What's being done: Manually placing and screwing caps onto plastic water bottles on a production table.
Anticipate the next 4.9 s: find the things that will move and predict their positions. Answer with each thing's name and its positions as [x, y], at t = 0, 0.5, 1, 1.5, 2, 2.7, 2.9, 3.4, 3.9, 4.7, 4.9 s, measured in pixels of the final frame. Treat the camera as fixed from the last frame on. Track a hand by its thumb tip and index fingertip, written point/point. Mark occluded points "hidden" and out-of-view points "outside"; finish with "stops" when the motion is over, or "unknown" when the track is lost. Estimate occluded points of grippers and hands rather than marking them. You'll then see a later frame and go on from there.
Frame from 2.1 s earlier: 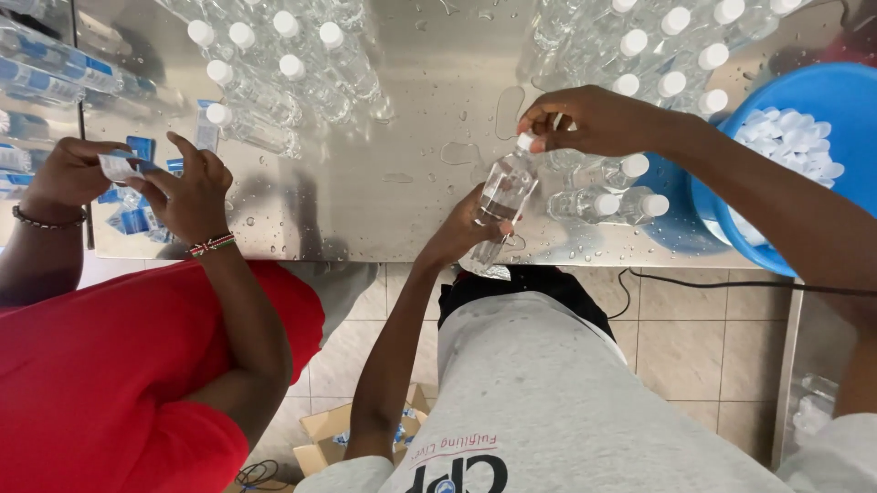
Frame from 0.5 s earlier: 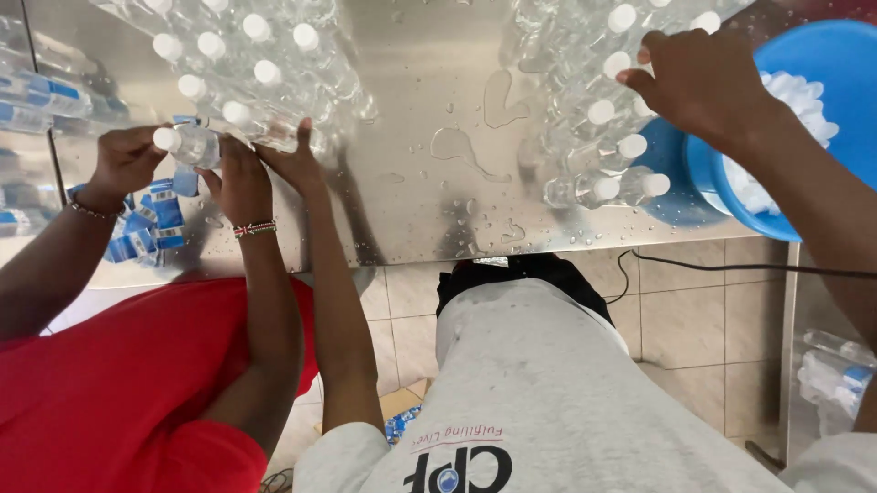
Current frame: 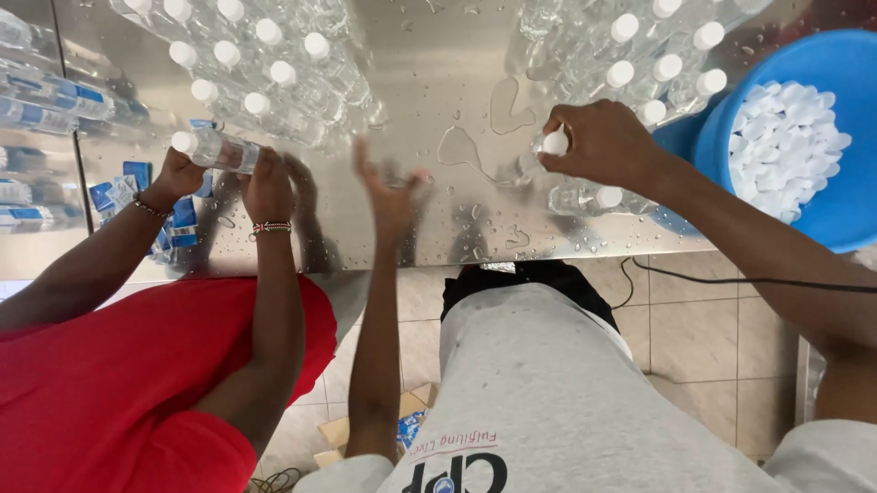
clear water bottle with white cap: [534, 159] [486, 221] [470, 288] [406, 178] [305, 140] [290, 143] stops
clear water bottle with white cap: [578, 199] hidden hidden hidden [568, 196] [486, 202] [479, 205] [502, 207] [483, 280] [252, 160] [240, 129]
left hand: [223, 171]/[250, 134] [502, 265]/[495, 203] [476, 326]/[496, 281] [435, 200]/[389, 173] [329, 127]/[271, 153] [500, 225]/[502, 201] [493, 231]/[494, 203] [496, 250]/[490, 200] [479, 306]/[504, 289] [290, 153]/[238, 149] [281, 136]/[216, 116]
right hand: [543, 156]/[554, 133] [530, 181]/[546, 178] [538, 275]/[539, 231] [489, 112]/[514, 176] [581, 217]/[594, 184] [525, 122]/[519, 104] [515, 147]/[490, 129] [530, 150]/[577, 183] [555, 233]/[557, 230] [563, 121]/[587, 149] [618, 36]/[633, 19]

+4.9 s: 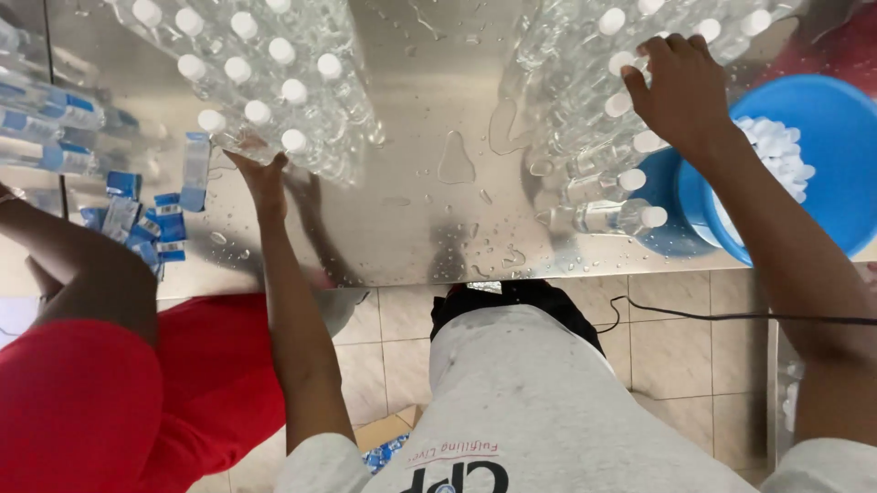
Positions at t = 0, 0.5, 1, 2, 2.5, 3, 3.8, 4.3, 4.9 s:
clear water bottle with white cap: [247, 141] [227, 202] [227, 202] [227, 202] [227, 202] [227, 202] hidden hidden hidden
clear water bottle with white cap: hidden [545, 112] [496, 187] [501, 281] [439, 202] [305, 132] stops
clear water bottle with white cap: hidden hidden hidden hidden hidden [572, 127] [512, 188] [488, 198] [508, 219]
left hand: [286, 149]/[220, 127] [434, 213]/[396, 183] [507, 204]/[507, 191] [495, 302]/[531, 264] [453, 215]/[414, 185] [202, 221]/[234, 179] [533, 220]/[502, 171] [508, 217]/[490, 197] [514, 259]/[495, 213]
right hand: [622, 69]/[635, 55] [548, 94]/[564, 73] [531, 106]/[534, 95] [546, 262]/[548, 226] [484, 166]/[516, 202] [607, 129]/[617, 124] [514, 159]/[520, 150] [531, 144]/[511, 123] [523, 177]/[516, 175]

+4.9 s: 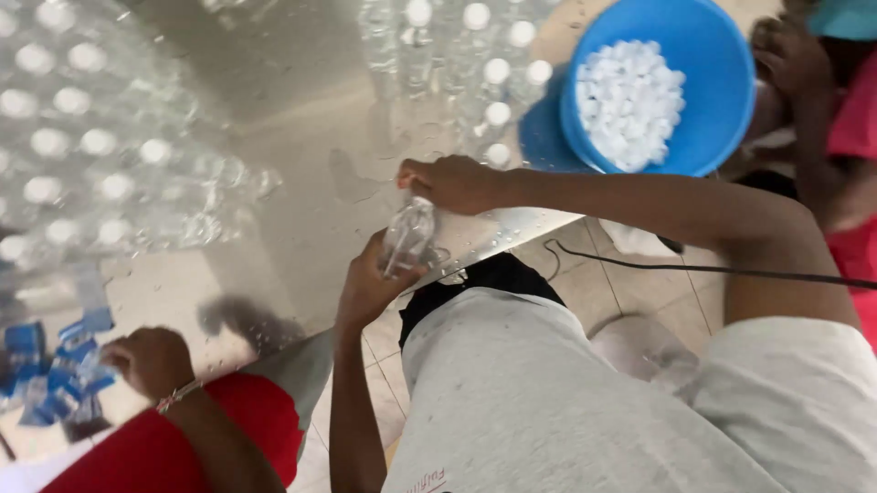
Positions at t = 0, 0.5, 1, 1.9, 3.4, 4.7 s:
clear water bottle with white cap: [410, 236] [401, 277] [293, 249] [121, 258] stops
clear water bottle with white cap: hidden hidden hidden [470, 128] [390, 246] [182, 250]
left hand: [430, 271]/[403, 229] [416, 305]/[401, 275] [330, 241]/[269, 244] [351, 242]/[319, 228] [425, 273]/[413, 228] [209, 226]/[156, 274]
right hand: [411, 189]/[407, 187] [419, 235]/[439, 231] [394, 216]/[429, 244] [467, 110]/[484, 91] [427, 206]/[417, 168] [481, 168]/[489, 142]

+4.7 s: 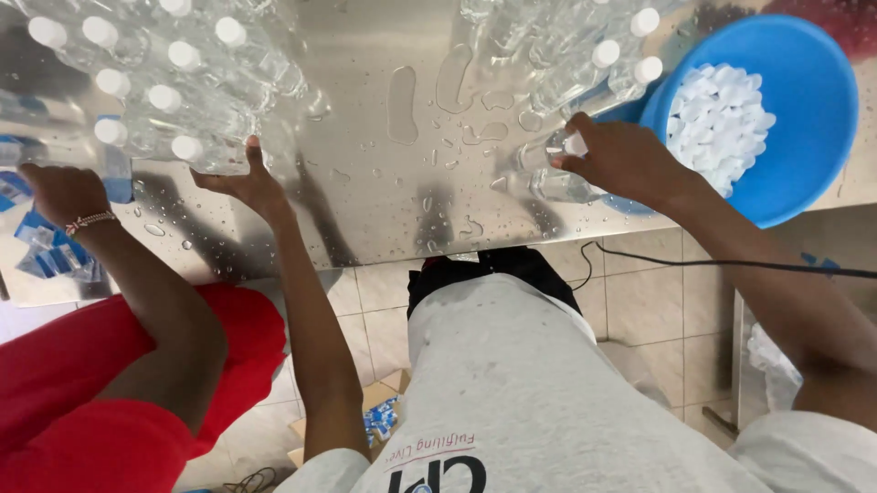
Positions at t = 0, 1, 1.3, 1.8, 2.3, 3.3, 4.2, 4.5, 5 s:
clear water bottle with white cap: [223, 156] [166, 128] stops
clear water bottle with white cap: [551, 151] [447, 186] [467, 186] [474, 212] [448, 253] [335, 195] [221, 121] stops
clear water bottle with white cap: [565, 185] [565, 185] [565, 185] [565, 185] [565, 185] [565, 185] [565, 185] [561, 183] [512, 188]
left hand: [251, 139]/[186, 172] [464, 198]/[453, 180] [488, 222]/[468, 179] [480, 251]/[471, 195] [468, 283]/[480, 235] [375, 190]/[330, 175] [279, 122]/[203, 166] [494, 195]/[442, 139] [527, 203]/[511, 159]
right hand: [560, 162]/[573, 137] [505, 126]/[502, 109] [490, 140]/[467, 127] [516, 168]/[511, 147] [507, 200]/[539, 197] [479, 147]/[507, 199] [615, 162]/[622, 145] [579, 196]/[586, 172] [544, 133]/[543, 117]

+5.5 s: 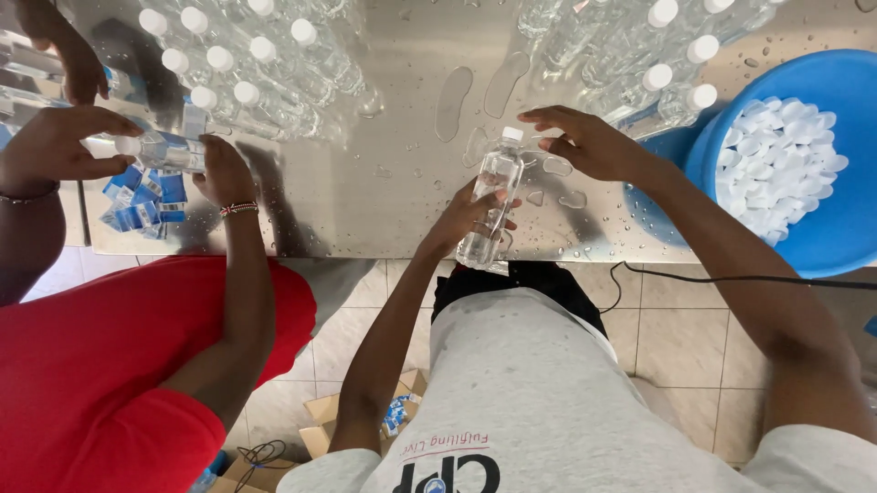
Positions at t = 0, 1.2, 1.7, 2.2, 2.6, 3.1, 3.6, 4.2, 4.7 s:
clear water bottle with white cap: [492, 199] [468, 208] [289, 154] [179, 167] stops
clear water bottle with white cap: hidden hidden hidden [525, 13] [476, 168] [514, 202] [469, 268] [464, 202] [261, 141]
left hand: [507, 194]/[507, 182] [477, 233]/[468, 187] [334, 146]/[271, 161] [373, 166]/[306, 155] [509, 206]/[486, 143] [514, 242]/[514, 195] [477, 289]/[497, 290] [466, 224]/[470, 181] [289, 131]/[233, 152]
right hand: [543, 143]/[524, 119] [519, 167]/[528, 187] [567, 83]/[576, 84] outside [490, 132]/[494, 109] [544, 160]/[583, 200] [533, 260]/[551, 224] [505, 158]/[531, 213] [571, 6]/outside

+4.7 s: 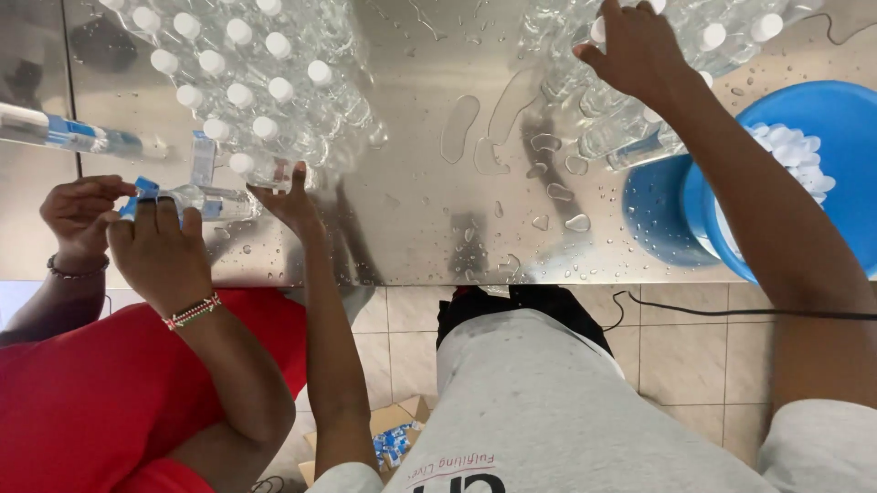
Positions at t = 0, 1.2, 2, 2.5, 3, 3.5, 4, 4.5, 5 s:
clear water bottle with white cap: [575, 66] [504, 213] [543, 241] [512, 274] [480, 310] [439, 233] [298, 193] [204, 228] [204, 228]
left hand: [301, 164]/[244, 184] [521, 225]/[511, 207] [543, 274]/[528, 228] [525, 290]/[531, 255] [492, 326]/[508, 317] [461, 245]/[443, 201] [323, 166]/[270, 197] [399, 197]/[348, 205] [532, 217]/[510, 154]
right hand: [574, 46]/[602, 17] [524, 161]/[512, 139] [569, 191]/[607, 224] [567, 240]/[563, 210] [550, 286]/[555, 249] [499, 174]/[523, 223] [598, 139]/[603, 134] [564, 33]/outside [534, 176]/[524, 105]

